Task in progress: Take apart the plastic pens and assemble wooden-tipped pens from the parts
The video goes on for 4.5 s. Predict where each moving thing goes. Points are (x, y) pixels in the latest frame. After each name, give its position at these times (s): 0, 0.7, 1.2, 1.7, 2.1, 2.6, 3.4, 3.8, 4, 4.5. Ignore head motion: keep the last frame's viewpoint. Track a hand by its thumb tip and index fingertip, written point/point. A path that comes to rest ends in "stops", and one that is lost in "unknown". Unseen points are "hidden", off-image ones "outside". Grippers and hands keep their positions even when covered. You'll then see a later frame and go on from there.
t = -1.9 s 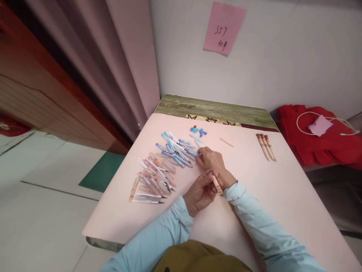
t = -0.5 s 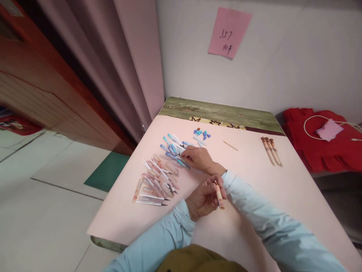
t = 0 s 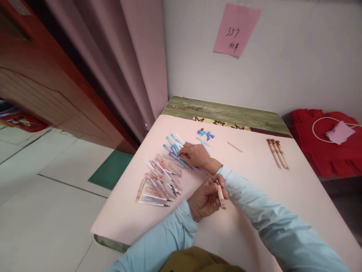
patterned peach upper pen barrel: (221, 196) (220, 195) (220, 196) (219, 195) (219, 195) (208, 170) (223, 182) (224, 182) (224, 181) (220, 180)
tiny pen mechanism insert: hidden hidden hidden hidden hidden (231, 173) (240, 189) (236, 185) (236, 185) hidden
left hand: (216, 184)/(220, 187) (214, 183)/(218, 186) (215, 184)/(219, 186) (214, 184)/(219, 186) (214, 183)/(218, 186) (205, 168)/(209, 164) (218, 180)/(221, 179) (218, 179)/(221, 178) (218, 179)/(220, 178) (215, 176)/(218, 175)
right hand: (183, 155)/(181, 156) (180, 152)/(175, 152) (177, 151)/(175, 152) (175, 152)/(176, 153) (175, 152)/(177, 154) (233, 169)/(234, 171) (245, 193)/(244, 193) (242, 190)/(240, 189) (240, 189)/(239, 188) (249, 155)/(248, 153)

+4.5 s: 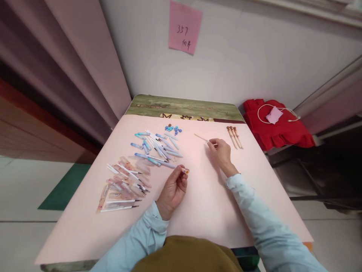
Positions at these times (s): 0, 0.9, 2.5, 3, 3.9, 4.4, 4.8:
patterned peach upper pen barrel: (184, 171) (183, 170) (164, 180) (166, 181) (189, 184) (179, 177) (179, 176)
beige lower pen barrel: (202, 138) (205, 171) (203, 173) (203, 173) (203, 173) (206, 172) (207, 184)
white ink refill: hidden hidden hidden hidden (189, 181) (181, 176) (184, 175)
left hand: (180, 169)/(182, 167) (179, 167)/(181, 167) (158, 176)/(161, 176) (161, 179)/(163, 179) (185, 180)/(188, 177) (175, 175)/(176, 172) (175, 174)/(177, 172)
right hand: (209, 144)/(210, 143) (208, 176)/(207, 172) unknown

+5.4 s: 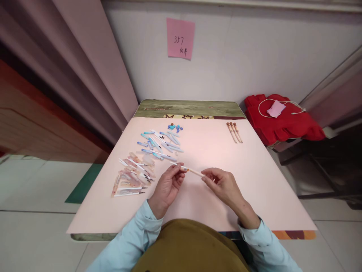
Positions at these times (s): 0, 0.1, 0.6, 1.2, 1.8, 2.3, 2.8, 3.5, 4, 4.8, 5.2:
patterned peach upper pen barrel: (183, 169) (185, 170) (182, 166) (180, 165) (178, 166) (179, 163) (178, 162) (182, 166) (182, 163) (178, 163) (181, 163)
beige lower pen barrel: (198, 174) (199, 177) (211, 173) (203, 176) (206, 176) (202, 172) (198, 174) (196, 174) (193, 175) (193, 177) (193, 180)
white ink refill: (182, 166) (185, 168) (203, 161) (193, 170) (193, 170) (189, 167) hidden hidden hidden hidden hidden
left hand: (180, 166)/(182, 164) (182, 167)/(185, 165) (178, 164)/(180, 163) (177, 163)/(179, 162) (177, 162)/(176, 163) (177, 160)/(175, 161) (180, 162)/(179, 163) (186, 165)/(185, 166) stops
right hand: (205, 178)/(202, 175) (202, 180)/(199, 177) (210, 175)/(210, 173) (207, 179)/(206, 178) (214, 182)/(211, 179) (208, 176)/(207, 173) (203, 178)/(200, 173) (202, 179)/(199, 175) (198, 177)/(197, 183) (193, 181)/(196, 180) (196, 179)/(192, 185)

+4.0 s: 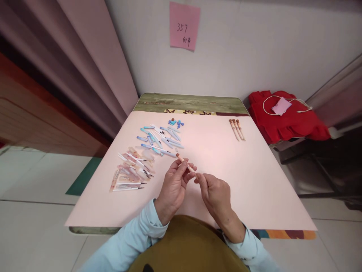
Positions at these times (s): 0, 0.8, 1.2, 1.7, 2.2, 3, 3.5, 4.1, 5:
patterned peach upper pen barrel: (182, 159) (178, 160) (181, 160) (183, 159) (183, 161) (179, 158) (183, 160) (189, 150) (183, 146)
beige lower pen barrel: (193, 172) (194, 174) (193, 178) (192, 176) (193, 178) (189, 176) (191, 175) (190, 168) (180, 160)
left hand: (188, 161)/(187, 161) (183, 161)/(183, 160) (186, 161)/(185, 158) (183, 160)/(186, 160) (189, 166)/(190, 168) (185, 161)/(185, 167) (189, 164)/(191, 170) (191, 150)/(189, 143) (183, 146)/(187, 149)
right hand: (199, 175)/(197, 180) (194, 178)/(197, 177) (196, 177)/(192, 182) (194, 178)/(192, 185) (192, 182)/(194, 184) (194, 176)/(190, 181) (191, 177)/(187, 185) (212, 167)/(209, 170) (185, 140)/(183, 144)

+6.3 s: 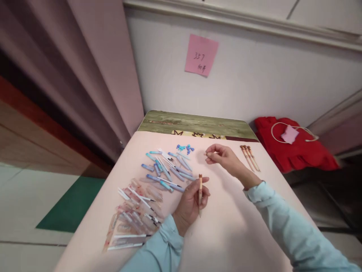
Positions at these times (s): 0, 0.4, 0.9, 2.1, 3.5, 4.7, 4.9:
patterned peach upper pen barrel: (200, 184) (219, 194) (226, 198) (225, 197) (221, 199) (205, 182) (208, 180)
beige lower pen barrel: (200, 205) (214, 215) (218, 218) (217, 214) (216, 213) (215, 199) (217, 197)
brown pen topper: (206, 154) (226, 178) (229, 184) (225, 184) (222, 187) (198, 171) (201, 169)
left hand: (202, 181)/(210, 182) (216, 189)/(221, 181) (222, 194)/(224, 188) (221, 195)/(226, 201) (219, 192)/(221, 198) (207, 184)/(206, 180) (208, 183)/(207, 178)
right hand: (208, 151)/(207, 150) (231, 179)/(228, 174) (234, 181)/(227, 176) (228, 185)/(224, 176) (225, 187)/(219, 183) (213, 204)/(214, 204) (216, 202)/(215, 202)

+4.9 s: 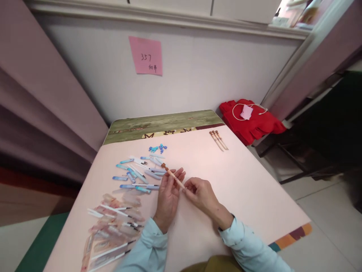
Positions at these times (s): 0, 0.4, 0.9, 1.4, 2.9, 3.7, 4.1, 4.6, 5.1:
patterned peach upper pen barrel: (171, 174) (211, 139) (211, 138) (211, 138) (213, 140) stops
beige lower pen barrel: (182, 185) (216, 148) (216, 145) (216, 145) (220, 149) stops
brown pen topper: (163, 165) (207, 132) (208, 133) (208, 132) (209, 136) stops
left hand: (173, 176)/(173, 172) (186, 180)/(188, 177) (185, 179)/(187, 177) (184, 179)/(187, 178) (196, 199)/(197, 198) (118, 221)/(121, 219) (113, 238)/(119, 235) (99, 201)/(102, 198) (131, 156)/(134, 158)
right hand: (186, 190)/(185, 190) (218, 151)/(217, 152) (218, 147)/(217, 148) (219, 146)/(219, 146) (196, 150)/(199, 145) (150, 167)/(150, 170) (145, 165)/(148, 165) (179, 167)/(179, 170) (180, 167)/(180, 170)

